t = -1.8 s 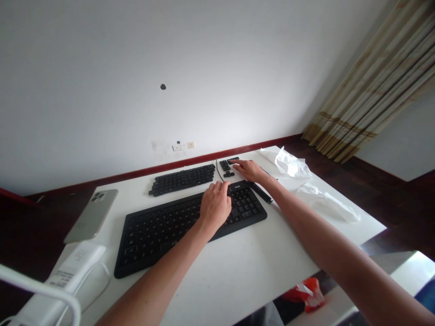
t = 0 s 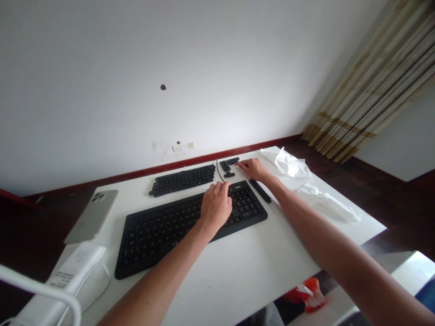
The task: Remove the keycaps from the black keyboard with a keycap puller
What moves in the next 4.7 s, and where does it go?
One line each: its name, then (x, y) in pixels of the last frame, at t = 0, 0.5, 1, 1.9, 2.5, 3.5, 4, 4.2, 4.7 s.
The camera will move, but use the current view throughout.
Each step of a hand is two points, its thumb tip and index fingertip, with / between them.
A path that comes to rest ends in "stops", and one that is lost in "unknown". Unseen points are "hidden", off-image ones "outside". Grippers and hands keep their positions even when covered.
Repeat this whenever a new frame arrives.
black keycap puller: (261, 191) (261, 191) (261, 175) (259, 164) (246, 176) (244, 182) (243, 183) (243, 177) (249, 180)
left hand: (225, 195)/(231, 185) (225, 195)/(230, 185) (224, 195)/(230, 185) (267, 233)/(268, 211) (254, 220)/(267, 209) (259, 228)/(267, 213) (257, 229)/(267, 213) (254, 226)/(266, 213) (249, 222)/(264, 213)
right hand: (238, 164)/(238, 169) (248, 168)/(254, 172) (253, 171)/(257, 174) (254, 146)/(250, 147) (240, 158)/(242, 161) (232, 164)/(236, 170) (232, 166)/(236, 171) (227, 173)/(228, 178) (239, 176)/(239, 186)

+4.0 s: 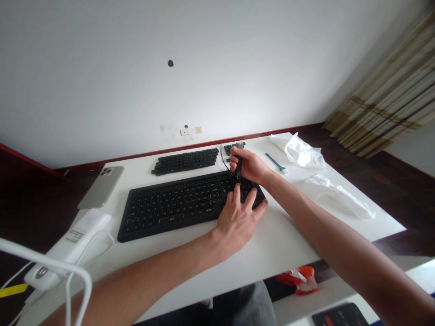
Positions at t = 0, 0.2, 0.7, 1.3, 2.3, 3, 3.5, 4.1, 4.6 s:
black keycap puller: (239, 165) (239, 158) (248, 162) (248, 163) (253, 165) (257, 155) (259, 152) (253, 158) (253, 158)
left hand: (253, 214)/(266, 200) (250, 211)/(265, 200) (246, 207)/(263, 200) (255, 214)/(265, 200) (256, 215)/(265, 201) (253, 214)/(265, 201) (248, 207)/(273, 196) stops
right hand: (231, 148)/(237, 155) (226, 155)/(227, 161) (239, 159)/(240, 170) (237, 173)/(238, 180) (241, 177)/(241, 185) (244, 161)/(246, 169) (244, 155)/(247, 165) (238, 164)/(244, 171) (239, 164)/(244, 171)

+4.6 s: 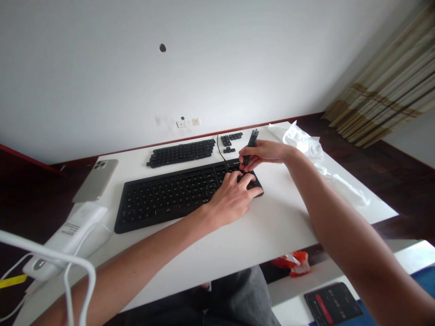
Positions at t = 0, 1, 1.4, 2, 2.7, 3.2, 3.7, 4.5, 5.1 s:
black keycap puller: (250, 148) (249, 151) (248, 156) (256, 152) (259, 143) (258, 143) (256, 146) (256, 148) (258, 152)
left hand: (247, 199)/(262, 193) (255, 200)/(257, 199) (255, 205)/(265, 194) (254, 206)/(266, 196) (252, 201)/(272, 193) (255, 195)/(275, 181) (258, 200)/(274, 189) (265, 202)/(271, 190) (267, 202)/(271, 190)
right hand: (235, 154)/(241, 161) (236, 159)/(241, 168) (236, 170)/(240, 176) (245, 166)/(245, 172) (245, 149)/(247, 156) (244, 150)/(248, 157) (244, 155)/(247, 161) (246, 159)/(247, 166) (247, 169)/(248, 175)

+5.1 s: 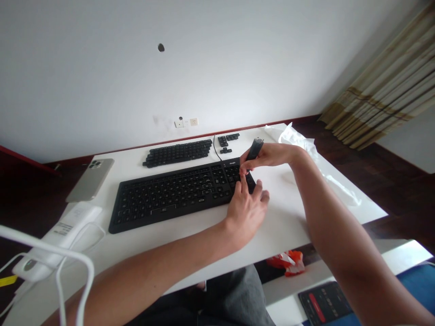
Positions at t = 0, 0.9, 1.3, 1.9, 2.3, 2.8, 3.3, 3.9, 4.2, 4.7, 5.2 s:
black keycap puller: (253, 153) (257, 151) (257, 146) (259, 140) (257, 142) (255, 145) (257, 151) (265, 148) (265, 149) (249, 153) (264, 152)
left hand: (262, 203)/(266, 190) (261, 201)/(266, 190) (260, 201)/(266, 191) (255, 192)/(267, 177) (255, 193)/(268, 184) (257, 193)/(262, 191) (259, 197)/(265, 189) stops
right hand: (242, 170)/(243, 175) (247, 166)/(246, 170) (246, 158)/(245, 162) (244, 144)/(249, 153) (243, 149)/(248, 156) (242, 154)/(246, 161) (247, 166)/(247, 169) (255, 162)/(253, 166) (257, 159)/(255, 163) (237, 169)/(245, 171) (248, 166)/(248, 169)

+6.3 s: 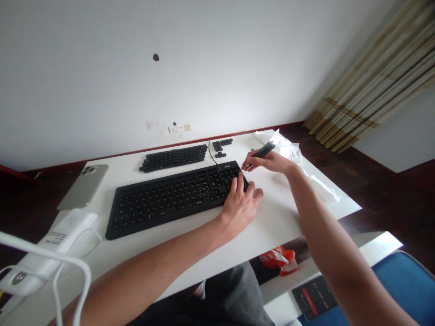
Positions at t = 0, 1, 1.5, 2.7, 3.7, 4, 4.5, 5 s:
black keycap puller: (261, 153) (242, 169) stops
black keycap: hidden hidden (226, 181) (224, 148) (224, 146) (222, 144) hidden hidden
black keycap: hidden hidden hidden hidden hidden hidden (230, 178) (238, 150)
left hand: (253, 198)/(258, 189) (266, 210)/(264, 213) (274, 228)/(276, 224) stops
right hand: (246, 161)/(245, 167) (245, 164)/(245, 159) (227, 182)/(224, 183) (227, 148)/(225, 148) (226, 147)/(224, 146) (229, 156)/(229, 156) (230, 182)/(231, 179) (239, 148)/(240, 151)

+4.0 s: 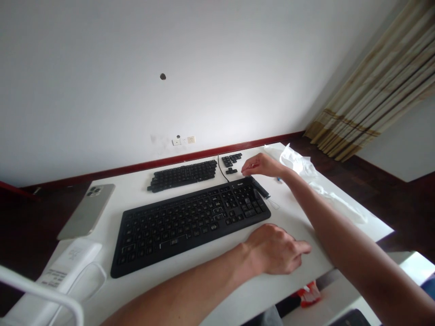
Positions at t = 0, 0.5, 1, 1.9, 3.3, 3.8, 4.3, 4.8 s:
black keycap: hidden (246, 199) (249, 165) (240, 163) hidden hidden hidden hidden
right hand: (242, 174)/(242, 173) (248, 203)/(247, 199) (250, 163)/(251, 166) (241, 166)/(242, 165) (243, 164)/(245, 166) (254, 203)/(249, 196) stops

